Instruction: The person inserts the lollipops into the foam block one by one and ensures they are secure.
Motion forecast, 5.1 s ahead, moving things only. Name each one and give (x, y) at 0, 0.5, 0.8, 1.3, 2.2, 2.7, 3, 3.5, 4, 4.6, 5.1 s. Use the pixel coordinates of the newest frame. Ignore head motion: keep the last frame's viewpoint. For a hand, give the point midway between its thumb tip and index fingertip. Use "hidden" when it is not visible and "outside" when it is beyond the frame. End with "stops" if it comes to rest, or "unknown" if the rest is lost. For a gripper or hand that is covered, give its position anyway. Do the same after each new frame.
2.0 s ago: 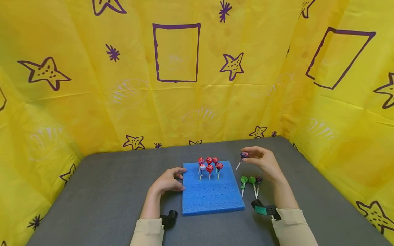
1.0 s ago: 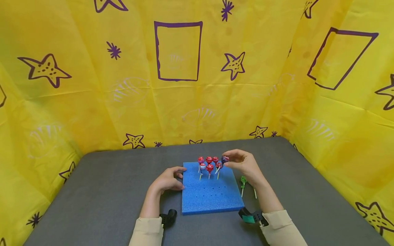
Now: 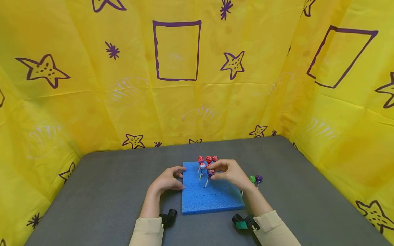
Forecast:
right hand: (207, 174) (206, 177) (205, 176) (203, 178) (206, 174) (216, 167) (226, 162) (240, 158) (252, 161) (256, 168) (257, 174)

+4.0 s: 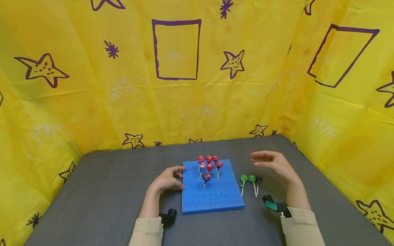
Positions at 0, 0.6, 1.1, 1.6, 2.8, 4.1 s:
purple lollipop: (259, 180) (259, 180) (259, 180) (259, 179) (259, 178) (255, 168)
right hand: (252, 161) (256, 167) (257, 174) (257, 178) (257, 178) (253, 166)

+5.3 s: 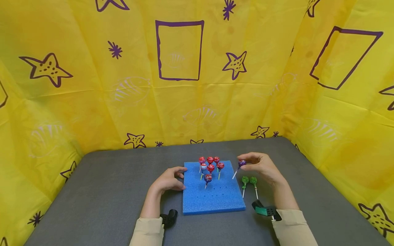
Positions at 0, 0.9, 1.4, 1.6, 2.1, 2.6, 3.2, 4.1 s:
purple lollipop: (241, 165) (225, 173) (220, 176) (220, 177) (219, 178) stops
right hand: (239, 164) (223, 172) (217, 177) (217, 176) (216, 178) (214, 178) (214, 180) (218, 176)

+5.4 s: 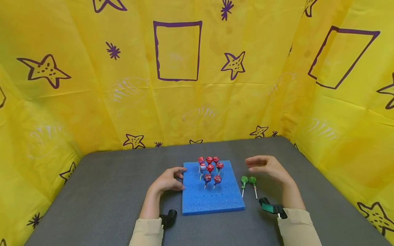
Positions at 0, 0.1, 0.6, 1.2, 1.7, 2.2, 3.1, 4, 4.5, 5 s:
green lollipop: (253, 182) (253, 182) (253, 182) (253, 182) (252, 182) (253, 182) (253, 174) (242, 170) (237, 172) (230, 173)
right hand: (246, 167) (248, 167) (252, 174) (251, 179) (250, 180) (251, 180) (251, 173) (239, 170) (233, 171) (227, 172)

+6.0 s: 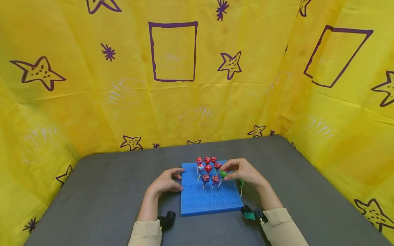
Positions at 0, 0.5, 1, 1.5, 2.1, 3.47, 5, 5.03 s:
right hand: (220, 176) (218, 176) (218, 178) (218, 178) (218, 178) (238, 168) (241, 181) (241, 181)

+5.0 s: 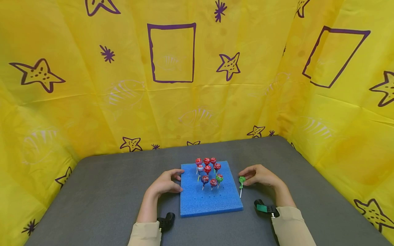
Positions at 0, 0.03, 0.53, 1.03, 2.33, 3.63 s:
green lollipop: (242, 182) (242, 182) (241, 182) (243, 181) (239, 172) (229, 173)
right hand: (240, 181) (240, 181) (240, 181) (241, 180) (237, 171) (227, 173)

